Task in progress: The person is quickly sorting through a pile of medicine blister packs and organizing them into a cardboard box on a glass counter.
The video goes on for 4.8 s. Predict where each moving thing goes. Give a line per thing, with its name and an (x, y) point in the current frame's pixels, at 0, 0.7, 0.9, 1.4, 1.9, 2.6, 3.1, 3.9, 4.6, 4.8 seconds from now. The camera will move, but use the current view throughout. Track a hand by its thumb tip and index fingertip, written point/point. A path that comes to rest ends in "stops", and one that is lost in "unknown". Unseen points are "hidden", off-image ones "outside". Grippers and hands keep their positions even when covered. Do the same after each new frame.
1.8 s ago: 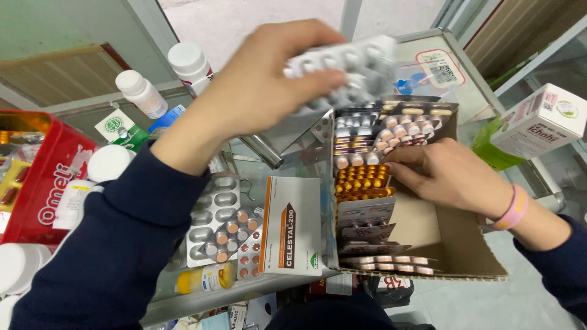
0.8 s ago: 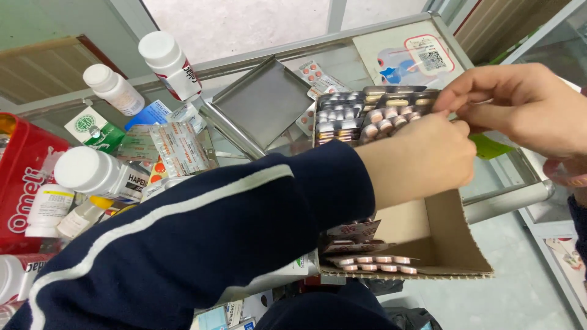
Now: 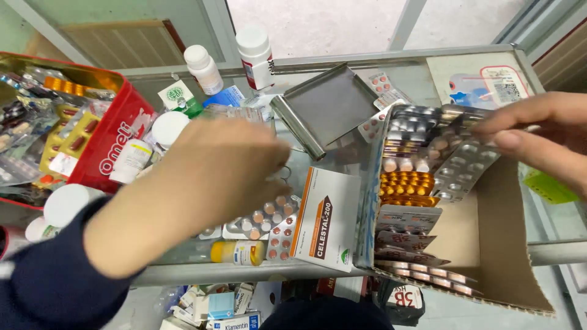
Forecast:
silver blister pack of round tablets: (464, 167) (464, 152) stops
silver blister pack of oval tablets: hidden (240, 173) (256, 136) (245, 120) (534, 207) (471, 178) (471, 172) stops
bunch of silver blister packs with printed backs: hidden (209, 183) (209, 183) (241, 177) (254, 172) (254, 171) (422, 197) hidden hidden hidden
left hand: (288, 191)/(254, 182) (269, 237)/(253, 211) (266, 234)/(250, 208) (240, 187)/(212, 155) (258, 181)/(223, 130) (255, 199)/(224, 132) (397, 218)/(439, 172) (446, 246)/(451, 250) (440, 264)/(450, 256) (466, 296)/(478, 248)
right hand: (498, 138)/(479, 126) (245, 164)/(238, 155) (257, 118)/(260, 119) (246, 96)/(239, 88) (572, 180)/(533, 163) (475, 184)/(476, 138) (495, 171)/(499, 139) (459, 262)/(473, 268) (459, 247)/(442, 243) (459, 248)/(442, 231)

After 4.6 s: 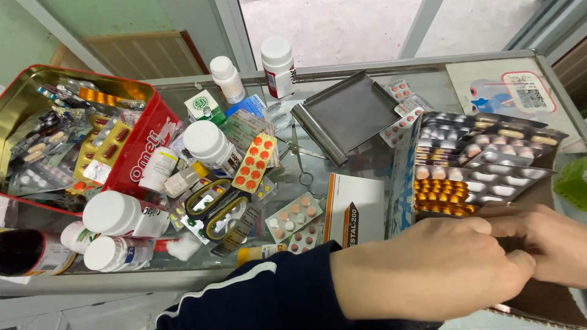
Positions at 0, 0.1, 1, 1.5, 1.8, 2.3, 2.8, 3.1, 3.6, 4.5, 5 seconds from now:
amber blister pack of small tablets: (244, 129) (244, 129) (248, 127) (253, 137) (275, 131) (325, 133) (468, 168) (478, 199) (458, 200) (448, 192) (443, 189)
yellow blister pack of orange tablets: (255, 162) (255, 162) (255, 162) (255, 162) (255, 162) (255, 162) (255, 162) hidden hidden hidden (308, 187)
blister pack of peach and white tablets: (293, 217) (293, 217) (293, 217) (293, 217) (293, 217) (293, 217) (293, 217) (293, 217) (293, 217) (305, 214) (311, 212)
left hand: (481, 278)/(489, 269) (515, 313)/(521, 262) (260, 91)/(264, 100) (266, 131)/(275, 113) (289, 128)/(303, 97) (332, 113)/(333, 110) (477, 141)/(504, 136) (495, 199)/(497, 195) (488, 172)/(481, 186) (438, 199)/(437, 198) (315, 228)/(308, 195)
right hand: (491, 259)/(472, 255) (492, 260)/(472, 242) (465, 243)/(441, 185) (448, 255)/(439, 207) (451, 262)/(442, 207) (448, 314)/(449, 218) (458, 298)/(452, 218) (486, 245)/(489, 215) (479, 216)/(499, 243) (466, 215)/(474, 246) (484, 236)/(470, 225)

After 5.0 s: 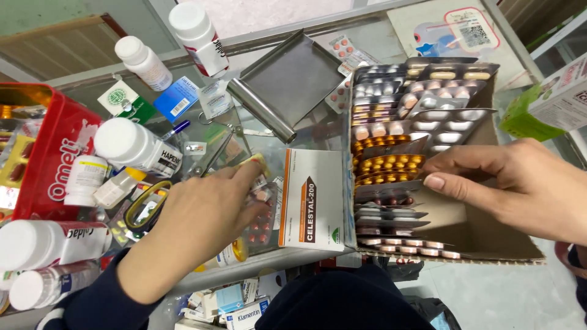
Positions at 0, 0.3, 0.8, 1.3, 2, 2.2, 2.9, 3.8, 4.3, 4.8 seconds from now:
yellow blister pack of orange tablets: (254, 166) (244, 172) (276, 173) stops
blister pack of peach and white tablets: (261, 192) (286, 195) (340, 202) (420, 212) (407, 209) (401, 204) (385, 201) stops
blister pack of peach and white tablets: (378, 130) (378, 130) (378, 130) (378, 130) (378, 130) (378, 130) (394, 131) (347, 122) (425, 211) (394, 235)
left hand: (266, 209)/(253, 175) (241, 211)/(241, 179) (408, 233)/(422, 251) (393, 245)/(400, 240) (388, 239)/(423, 226) (385, 235)/(417, 219) (390, 117)/(378, 130) (304, 72)/(303, 80) (387, 187)/(394, 174) (390, 223)/(384, 228)
right hand: (434, 185)/(422, 176) (463, 181)/(452, 173) (450, 246)/(437, 231) (489, 265)/(431, 236) (465, 262)/(415, 240) (460, 258)/(411, 238) (437, 189)/(421, 145) (464, 245)/(431, 145) (418, 235)/(413, 131) (454, 243)/(417, 141)

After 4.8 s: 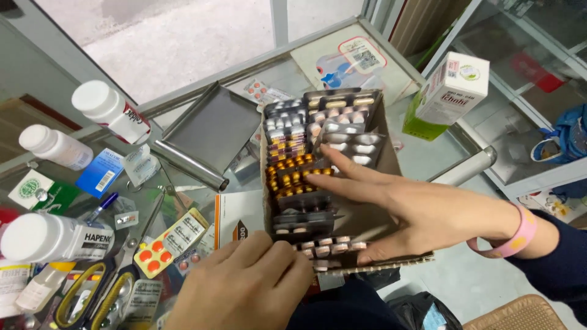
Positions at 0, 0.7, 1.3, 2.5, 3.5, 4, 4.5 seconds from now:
stack of peach and white tablet blister packs: (338, 116) (347, 114) (355, 135) (273, 193) (313, 150) (371, 138) (379, 139)
left hand: (298, 258)/(292, 264) (307, 114)/(317, 117) (330, 120)/(336, 114) (256, 210)/(250, 189) (292, 183)/(275, 136) (366, 135)/(360, 114) (355, 138)/(361, 117)
right hand: (361, 258)/(308, 174) (365, 167)/(357, 139) (387, 172)/(370, 155) (356, 205)/(350, 153) (350, 239)/(364, 243) (422, 204)/(411, 206) (364, 198)/(347, 181)

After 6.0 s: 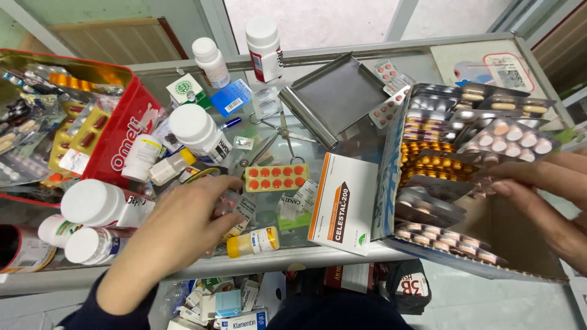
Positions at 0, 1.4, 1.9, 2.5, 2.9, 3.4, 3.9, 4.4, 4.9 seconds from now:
blister pack of red-pink tablets: (225, 209) (230, 192) (242, 131) (582, 189) (552, 224) (550, 216) (537, 222) (543, 215) hidden
grey printed foil pill strip: (242, 215) (282, 169) (390, 175) outside (530, 215) (528, 213) (514, 218) (519, 212) hidden
silver blister pack with red print: hidden hidden hidden hidden (458, 24) (496, 81) (495, 111) (483, 134) hidden
left hand: (241, 216)/(244, 184) (255, 199)/(212, 156) (266, 130)/(247, 118) (442, 73)/(411, 69) (462, 15)/(454, 3) (463, 52)/(484, 48) (465, 102)/(465, 105) (436, 124)/(431, 126) (418, 159)/(413, 144)
right hand: (497, 190)/(485, 175) (291, 159)/(289, 162) (250, 194)/(245, 119) (551, 175)/(519, 175) (578, 181)/(520, 189) (583, 167)/(506, 181) (563, 179)/(497, 181) (568, 172)/(501, 175) (534, 181)/(496, 188)

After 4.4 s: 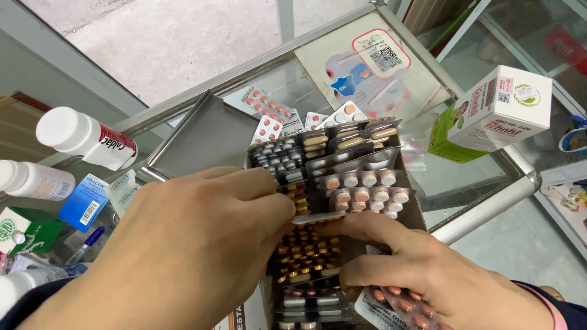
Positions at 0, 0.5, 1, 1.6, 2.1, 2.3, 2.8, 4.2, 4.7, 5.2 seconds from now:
blister pack of red-pink tablets: (405, 304) hidden hidden hidden (364, 63) (376, 35) (415, 20) (316, 103) (316, 99) (312, 101)
grey printed foil pill strip: (379, 313) hidden hidden hidden (386, 44) (398, 23) (424, 15) (313, 115) (313, 109) (308, 112)
small silver blister pack of pink tablets: (267, 105) (267, 105) (277, 111) (289, 118) (293, 121) (340, 62) (372, 50) (311, 97) (307, 94) (299, 97)
white blister pack of red tablets: (267, 131) (267, 131) (267, 131) (267, 131) (267, 131) (308, 102) (355, 61) (273, 125) stops
blister pack of peach and white tablets: (345, 116) (345, 116) (345, 116) (345, 116) (345, 116) (345, 116) (345, 116) hidden hidden outside
left hand: (259, 229)/(250, 239) (266, 263)/(253, 247) (285, 138)/(282, 110) (279, 108)/(278, 96) (285, 113)/(278, 95) (337, 68)/(320, 58) outside unknown
right hand: outside/(337, 290) (366, 306)/(346, 292) (344, 219)/(325, 192) (388, 106)/(369, 88) (345, 58)/(332, 66) (358, 30)/(334, 34) (378, 10)/(363, 30) (322, 122)/(326, 109) (329, 119)/(339, 105) (315, 125)/(331, 107)

